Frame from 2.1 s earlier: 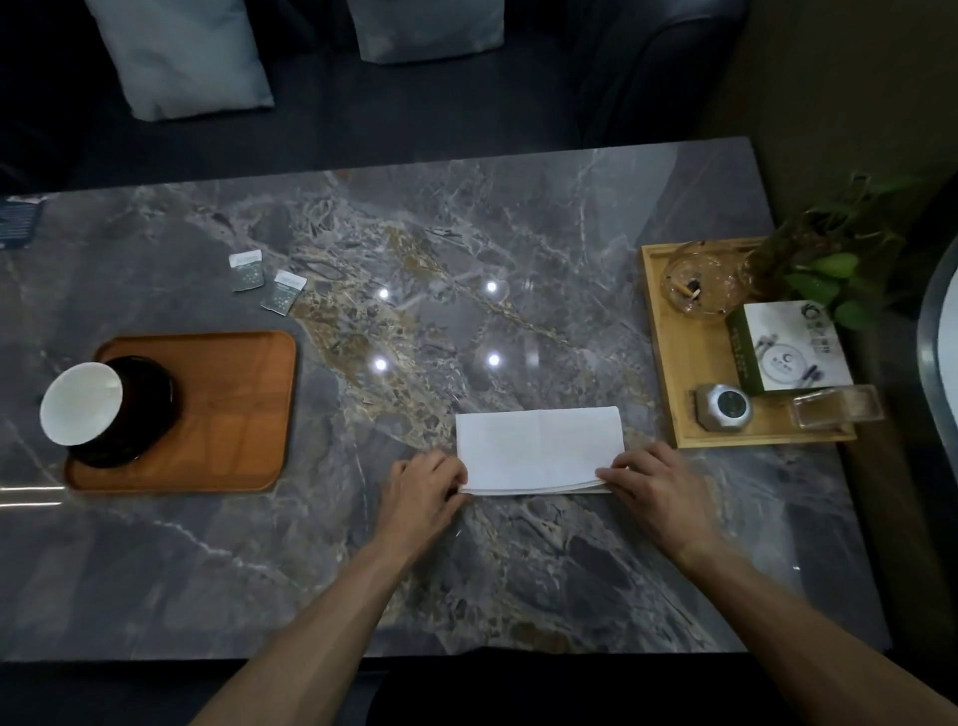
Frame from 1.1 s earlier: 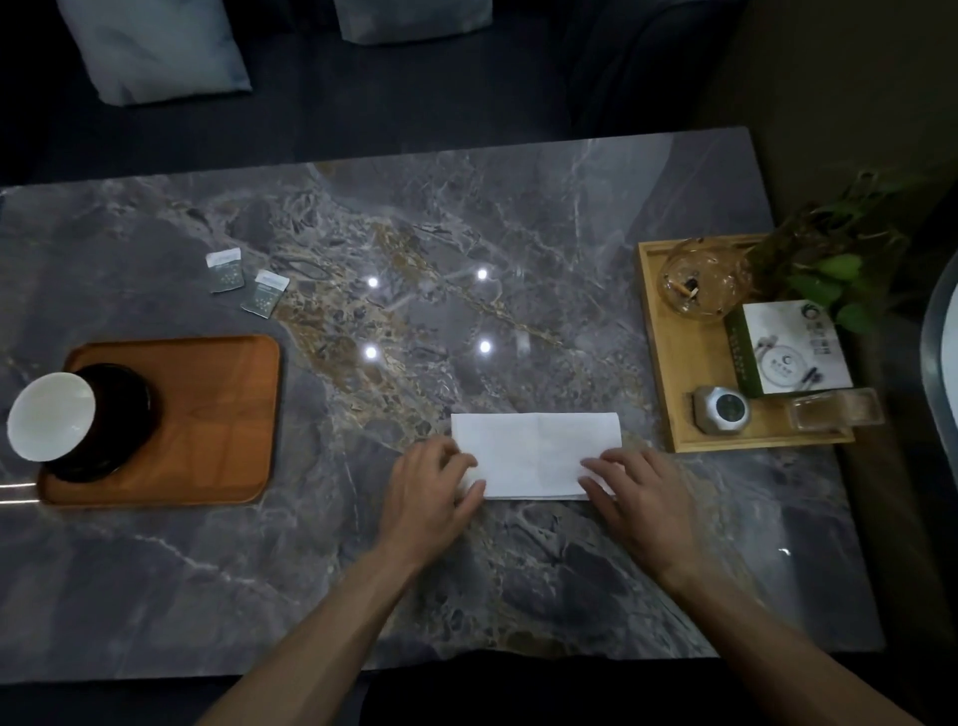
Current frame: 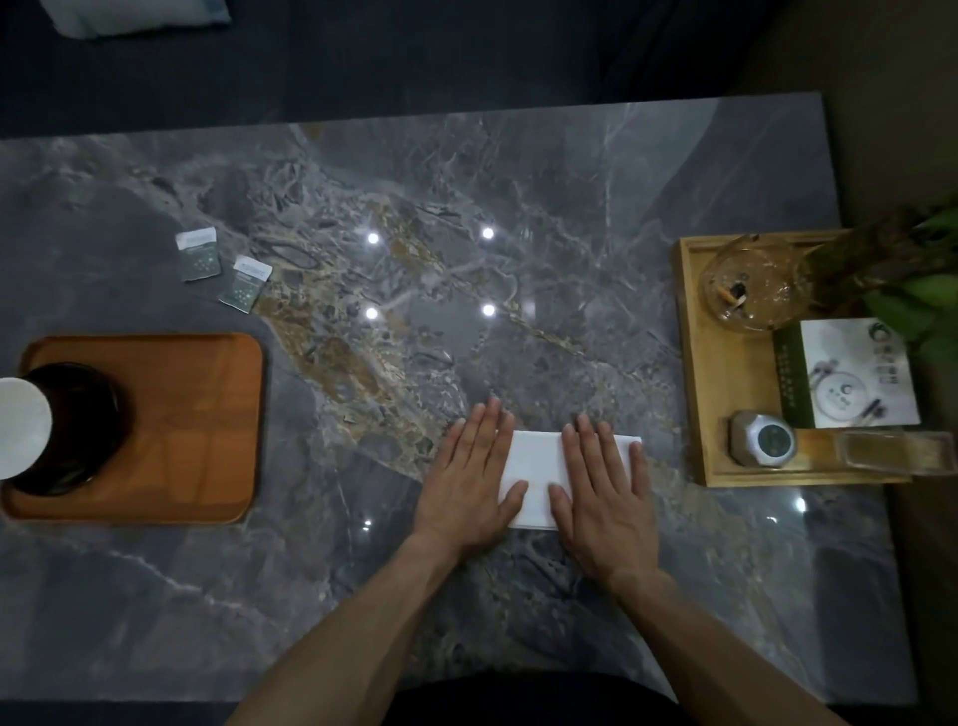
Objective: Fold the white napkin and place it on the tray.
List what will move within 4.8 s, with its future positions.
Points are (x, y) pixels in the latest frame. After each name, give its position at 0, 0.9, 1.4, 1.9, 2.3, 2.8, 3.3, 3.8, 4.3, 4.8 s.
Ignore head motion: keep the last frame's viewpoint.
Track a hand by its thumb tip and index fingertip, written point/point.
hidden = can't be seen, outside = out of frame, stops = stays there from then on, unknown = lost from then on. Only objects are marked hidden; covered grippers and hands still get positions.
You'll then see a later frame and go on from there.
white napkin: (542, 477) (553, 487) (543, 491) (526, 502) (512, 514) (581, 528) (556, 506) (554, 501) (558, 496) (561, 495)
left hand: (518, 477)/(498, 414) (493, 494)/(467, 413) (471, 485)/(456, 451) (449, 503)/(441, 490) (439, 500)/(427, 498) (563, 515)/(543, 500) (602, 499)/(584, 481) (600, 499)/(584, 473) (550, 498)/(545, 454) (557, 506)/(537, 448)
right hand: (556, 485)/(577, 430) (608, 537)/(624, 474) (605, 551)/(620, 494) (577, 560)/(603, 506) (580, 604)/(582, 544) (617, 610)/(631, 542) (623, 628)/(640, 548) (630, 614)/(639, 544) (568, 527)/(563, 465) (561, 514)/(572, 451)

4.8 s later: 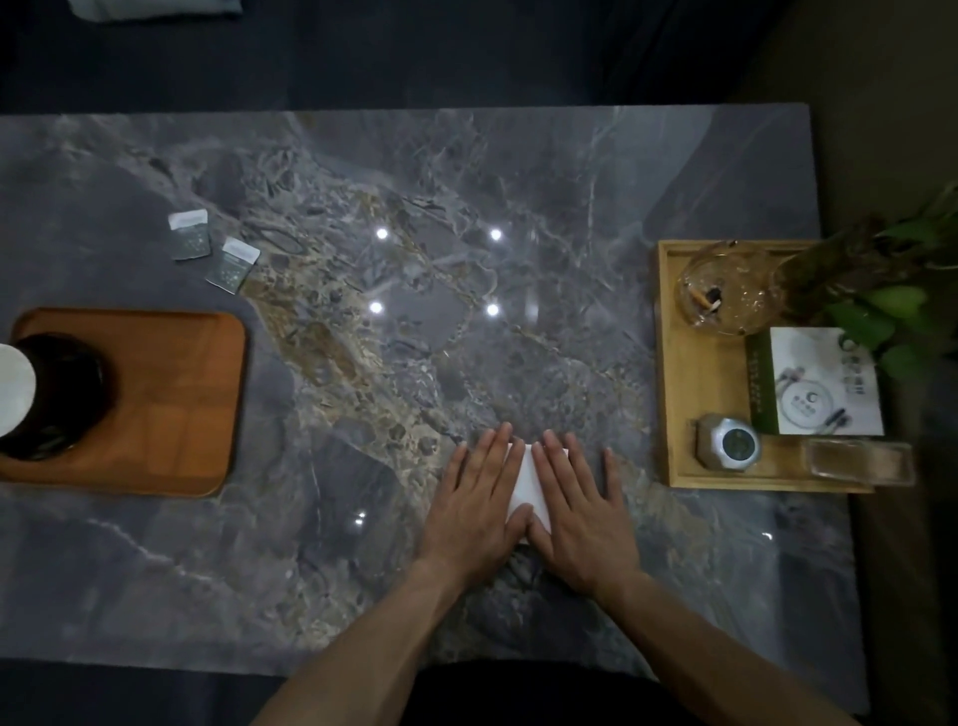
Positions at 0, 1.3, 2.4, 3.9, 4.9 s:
white napkin: (528, 488) (558, 608) outside (130, 452) (144, 440)
left hand: (524, 498)/(508, 441) (511, 580)/(496, 566) (116, 580)/(161, 572) (131, 442)/(147, 426) (151, 488)/(152, 457)
right hand: (527, 507)/(543, 446) (564, 589)/(555, 543) (250, 593)/(246, 582) (192, 456)/(208, 425) (192, 485)/(207, 466)

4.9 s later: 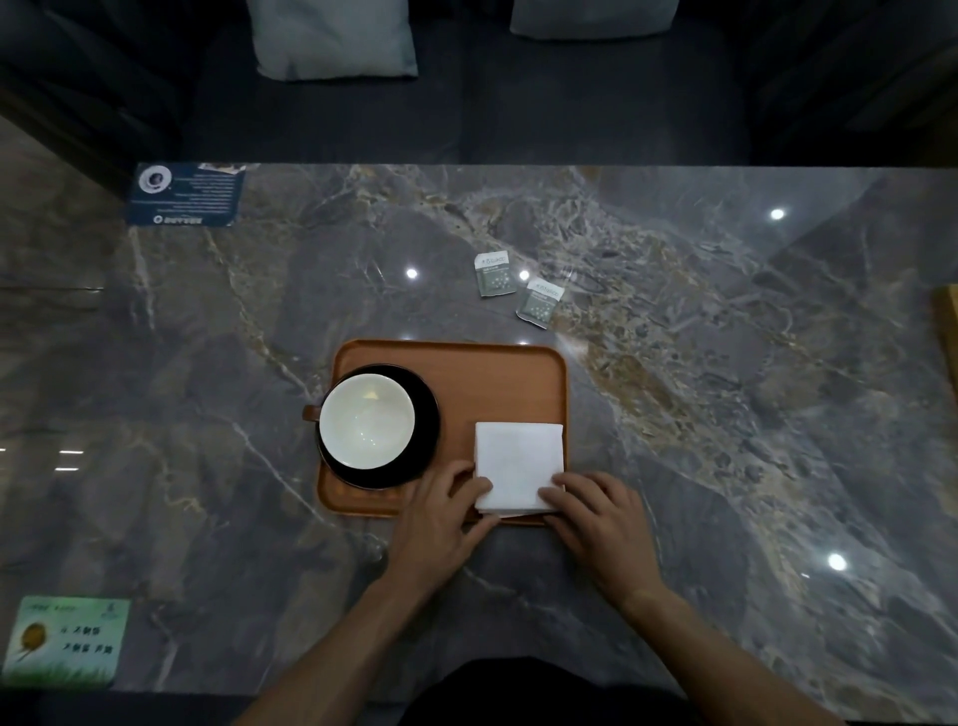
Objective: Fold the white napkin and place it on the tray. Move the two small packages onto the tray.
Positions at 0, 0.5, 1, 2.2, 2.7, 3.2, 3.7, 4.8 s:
left hand: (494, 516)/(483, 485) (477, 512)/(475, 489) (477, 511)/(476, 491) (483, 512)/(480, 490) (483, 509)/(478, 490) (481, 510)/(479, 493) (490, 416)/(479, 408) (498, 285)/(492, 254)
right hand: (552, 512)/(549, 494) (550, 513)/(547, 504) (550, 522)/(546, 506) (559, 527)/(553, 508) (556, 520)/(554, 506) (551, 521)/(550, 508) (586, 414)/(587, 403) (530, 307)/(549, 278)

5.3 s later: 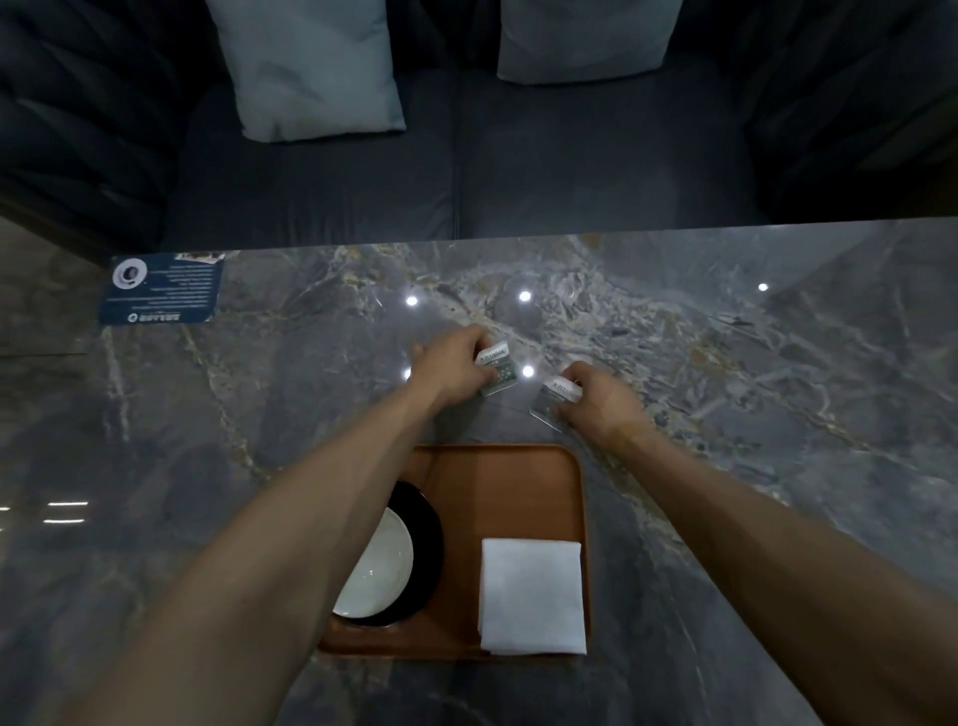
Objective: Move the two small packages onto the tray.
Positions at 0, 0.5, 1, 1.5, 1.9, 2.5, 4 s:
small clear packet with white label: (497, 368) (490, 431) (500, 492) (509, 489) (512, 487) stops
small clear packet with white label: (557, 401) (568, 450) (552, 500) (543, 487) (540, 485) (541, 483) (548, 483)
left hand: (493, 372)/(489, 356) (485, 425)/(481, 424) (495, 474)/(497, 472) (505, 469)/(492, 452) (511, 496)/(509, 461) stops
right hand: (559, 408)/(561, 392) (575, 449)/(571, 437) (565, 492)/(553, 469) (550, 492)/(552, 452) (544, 510)/(549, 468) stops

